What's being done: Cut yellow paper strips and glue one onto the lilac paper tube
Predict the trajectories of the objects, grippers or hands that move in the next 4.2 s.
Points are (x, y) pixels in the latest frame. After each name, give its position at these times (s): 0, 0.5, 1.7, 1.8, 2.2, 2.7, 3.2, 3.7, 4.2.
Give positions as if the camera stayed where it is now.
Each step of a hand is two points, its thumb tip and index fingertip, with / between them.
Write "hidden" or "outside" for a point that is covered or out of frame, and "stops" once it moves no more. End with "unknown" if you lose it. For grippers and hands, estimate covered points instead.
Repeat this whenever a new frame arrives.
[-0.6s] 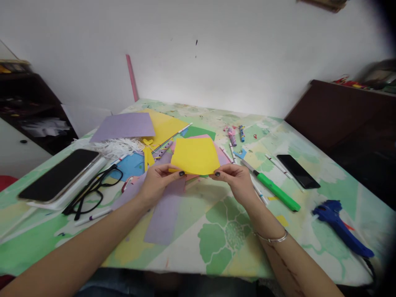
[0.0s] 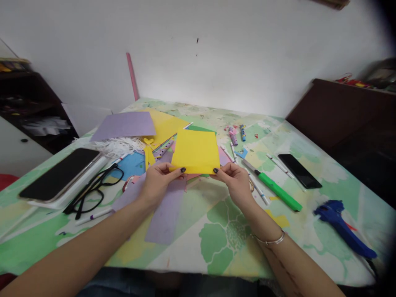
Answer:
yellow square paper sheet: (196, 152) (197, 144) (202, 168) (203, 176) (205, 197) stops
left hand: (185, 170)/(180, 171) (183, 168)/(169, 172) (189, 185)/(178, 178) (188, 194)/(180, 187) (181, 217)/(177, 220) (198, 234)/(207, 226) (198, 245)/(205, 230) (171, 245)/(184, 228) (190, 250)/(207, 235)
right hand: (214, 169)/(221, 174) (214, 171)/(222, 175) (217, 185)/(226, 185) (219, 194)/(227, 194) (227, 221)/(227, 220) (224, 221)/(226, 220) (214, 242)/(207, 226) (214, 252)/(218, 229) (208, 252)/(206, 226)

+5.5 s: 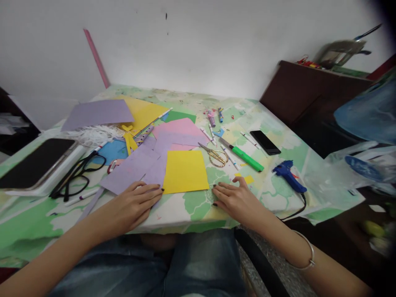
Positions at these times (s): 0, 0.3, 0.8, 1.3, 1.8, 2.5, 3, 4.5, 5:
yellow square paper sheet: (186, 171) (186, 171) (194, 167) (197, 179) (194, 177) stops
green utility knife: (243, 154) (239, 153) (252, 155) (255, 212) (251, 210) (250, 208) (251, 213) (246, 220) (245, 219)
left hand: (151, 206)/(165, 199) (155, 202)/(162, 200) (193, 185)/(191, 179) (190, 198)/(187, 203) (209, 200)/(204, 198) (209, 195)/(205, 197) stops
right hand: (215, 201)/(213, 196) (242, 167)/(241, 156) (263, 164)/(257, 160) (268, 229)/(263, 216) (265, 219)/(258, 205) (267, 215)/(257, 202) (272, 221)/(262, 208) (267, 233)/(257, 219) (264, 229)/(254, 215)

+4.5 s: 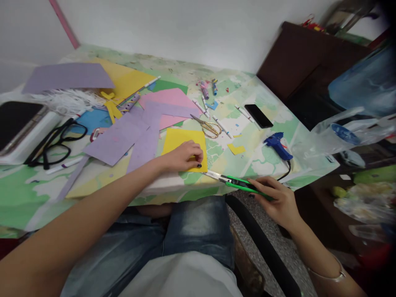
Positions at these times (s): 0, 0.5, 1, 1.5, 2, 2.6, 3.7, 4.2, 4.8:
green utility knife: (236, 182) (236, 181) (232, 178) (226, 177) (231, 179) (248, 167) (232, 165) (231, 166) (225, 166)
left hand: (201, 163)/(198, 164) (200, 162)/(198, 164) (200, 162)/(197, 164) (200, 163)/(197, 165) (198, 159)/(200, 157) (200, 160)/(197, 161) (183, 160)/(194, 166) stops
right hand: (254, 192)/(247, 181) (252, 188)/(244, 178) (247, 184)/(240, 174) (241, 182)/(233, 173) (250, 186)/(242, 175) (260, 177)/(257, 166) (244, 167)/(240, 159) (244, 168)/(238, 161) (239, 167)/(233, 161)

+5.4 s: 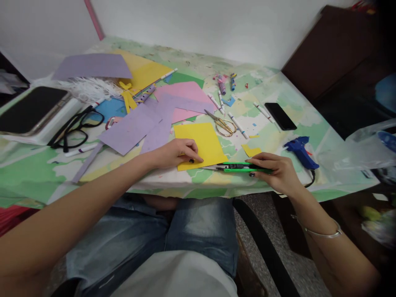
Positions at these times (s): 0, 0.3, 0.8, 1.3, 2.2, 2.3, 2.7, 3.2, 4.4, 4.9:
green utility knife: (236, 167) (239, 169) (239, 169) (234, 170) (229, 169) (226, 169) (227, 170) (220, 169) (265, 144) (249, 123)
left hand: (194, 157)/(204, 163) (194, 157)/(203, 163) (194, 157)/(204, 158) (193, 156)/(203, 159) (192, 156)/(201, 160) (192, 156)/(201, 159) (193, 157)/(201, 160) (192, 156)/(201, 160) (201, 165)/(205, 154) (194, 163)/(199, 159)
right hand: (253, 170)/(246, 163) (256, 172)/(250, 165) (255, 173)/(249, 166) (251, 175)/(244, 168) (245, 173)/(239, 166) (243, 174)/(238, 166) (242, 174)/(237, 166) (236, 173)/(231, 165) (275, 157)/(275, 149) (258, 134)/(256, 126)

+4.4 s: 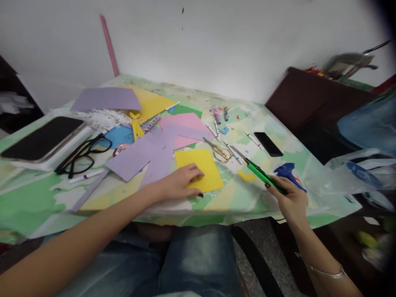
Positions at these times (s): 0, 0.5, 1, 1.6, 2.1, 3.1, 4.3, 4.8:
green utility knife: (257, 171) (242, 151) stops
left hand: (201, 191)/(204, 179) (193, 188)/(198, 185) (188, 191)/(195, 192) (182, 145)/(185, 150) (188, 148)/(190, 138) (189, 148)/(189, 146) (190, 147)/(189, 148) (190, 152)/(193, 154)
right hand: (267, 183)/(266, 176) (250, 161)/(248, 154) (216, 151)/(211, 150) (194, 142)/(189, 142) (197, 154)/(185, 143) (192, 150)/(192, 149) (195, 155)/(188, 150) (192, 149)/(193, 149)

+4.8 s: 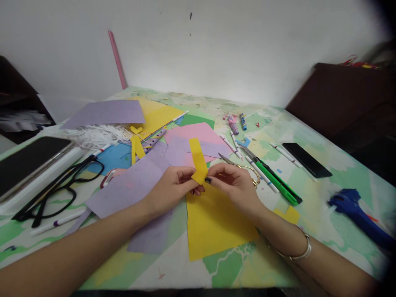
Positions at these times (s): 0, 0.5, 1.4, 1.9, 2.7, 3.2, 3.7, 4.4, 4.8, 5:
green utility knife: (272, 177) (272, 177) (272, 177) (272, 177) (272, 177) (272, 177) (272, 177) (272, 177) (262, 161) (259, 155)
yellow paper strip: (199, 163) (197, 164) (197, 163) (200, 164) (202, 164) (200, 163) (203, 164) (192, 154) (182, 152) (181, 153)
left hand: (204, 183)/(209, 186) (206, 174)/(205, 177) (204, 176)/(201, 175) (207, 178)/(204, 178) (206, 179)/(202, 179) (207, 174)/(204, 176) (209, 177)/(206, 179) (200, 166)/(196, 164) (189, 161)/(186, 159) (188, 163)/(183, 159)
right hand: (207, 179)/(208, 178) (207, 179)/(212, 179) (206, 181)/(212, 180) (203, 185)/(211, 178) (201, 185)/(207, 180) (205, 184)/(209, 172) (199, 193)/(206, 177) (267, 168)/(269, 164) unknown

